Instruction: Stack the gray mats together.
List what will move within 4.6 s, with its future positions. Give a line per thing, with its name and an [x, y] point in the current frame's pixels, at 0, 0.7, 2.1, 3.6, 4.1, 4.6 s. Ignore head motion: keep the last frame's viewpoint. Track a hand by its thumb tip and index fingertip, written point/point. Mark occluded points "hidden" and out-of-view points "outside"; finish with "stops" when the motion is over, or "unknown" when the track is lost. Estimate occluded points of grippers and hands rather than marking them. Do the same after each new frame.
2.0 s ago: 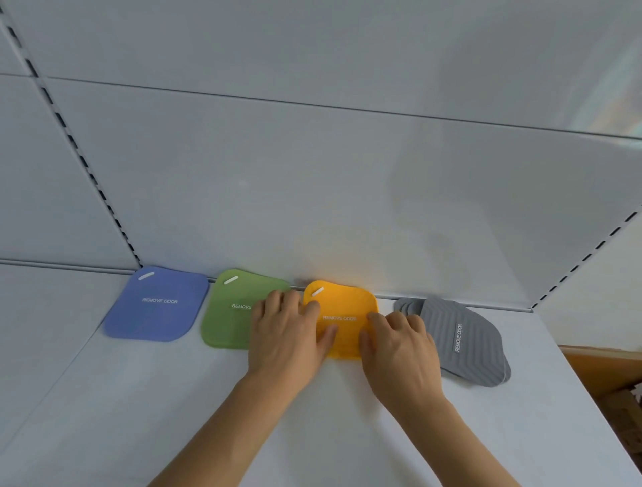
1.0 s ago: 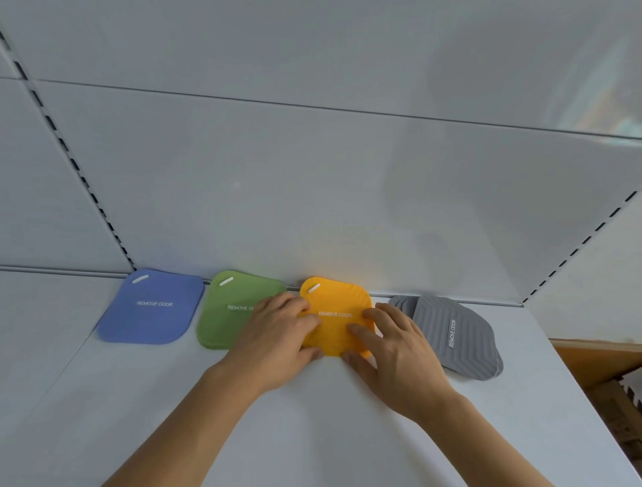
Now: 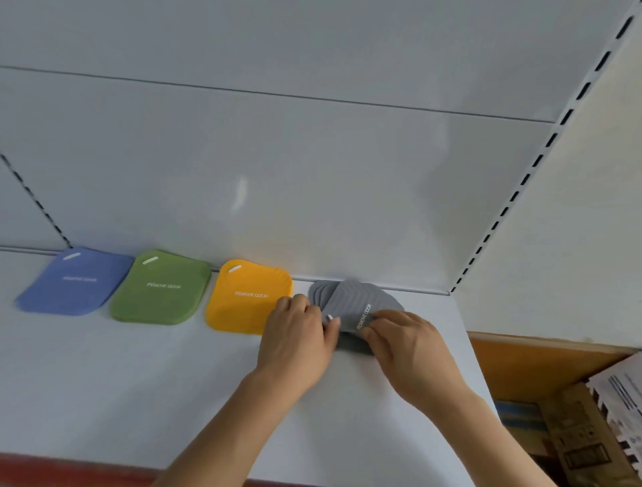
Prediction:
gray silicone mat: [362, 313] [294, 326] hidden hidden hidden hidden
gray silicone mat: hidden [364, 319] [343, 339] [313, 316] [311, 328] hidden
gray silicone mat: hidden hidden hidden [369, 368] [341, 351] [340, 348]
left hand: [335, 316]/[315, 330] [269, 299]/[276, 291] [319, 295]/[333, 296] [289, 286]/[304, 281] [311, 301]/[329, 313] [309, 297]/[333, 299]
right hand: [370, 330]/[372, 343] [391, 333]/[397, 314] [374, 321]/[366, 306] [390, 319]/[359, 319] [342, 318]/[360, 302] [337, 310]/[344, 303]

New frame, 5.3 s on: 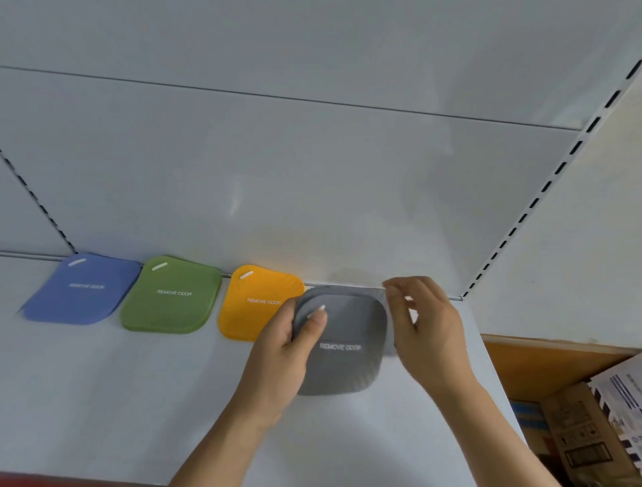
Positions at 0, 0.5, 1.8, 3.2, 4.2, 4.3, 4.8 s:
gray silicone mat: [340, 345] [314, 333] hidden hidden hidden hidden hidden
gray silicone mat: hidden [374, 322] [351, 350] [308, 333] [340, 335] [335, 333] hidden
gray silicone mat: hidden hidden hidden [366, 318] [384, 371] [374, 375] [346, 353]
left hand: [326, 305]/[332, 301] [295, 294]/[302, 291] [319, 306]/[344, 301] [284, 296]/[294, 296] [317, 294]/[330, 293] [327, 300]/[344, 298] [344, 310]/[349, 301]
right hand: [394, 294]/[388, 291] [371, 336]/[397, 314] [353, 317]/[357, 300] [372, 324]/[379, 296] [394, 340]/[374, 335] [365, 342]/[339, 338] [339, 327]/[360, 286]

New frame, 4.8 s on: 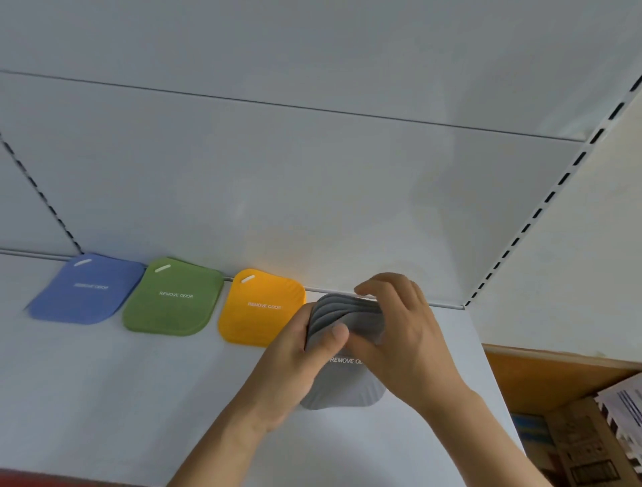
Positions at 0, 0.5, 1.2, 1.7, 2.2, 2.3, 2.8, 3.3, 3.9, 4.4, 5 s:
gray silicone mat: [344, 360] [374, 347] [386, 352] [388, 353] [385, 359] [385, 353] [362, 322] [354, 320] stops
left hand: [343, 317]/[349, 308] [355, 339]/[353, 314] [354, 349]/[366, 329] [348, 364]/[362, 337] [358, 349]/[360, 340] [357, 343]/[360, 333] [338, 307]/[325, 321] [334, 304]/[326, 281] [348, 353]/[337, 327] [340, 348]/[333, 335] [292, 349]/[283, 321]
right hand: [338, 333]/[359, 293] [393, 350]/[386, 337] [394, 366]/[409, 345] [395, 375]/[410, 353] [408, 367]/[417, 351] [408, 367]/[417, 350] [387, 334]/[394, 321] [374, 328]/[386, 301] [365, 362]/[375, 327] [368, 357]/[380, 334] [362, 354]/[371, 328]

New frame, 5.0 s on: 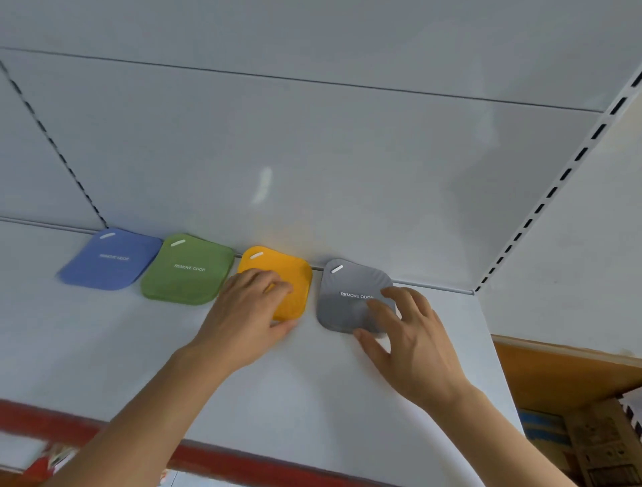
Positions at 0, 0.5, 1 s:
left hand: [295, 323]/[287, 297] [258, 319]/[255, 305] [261, 313]/[258, 303]
right hand: [363, 331]/[373, 307] [290, 325]/[305, 312] [289, 318]/[300, 317]

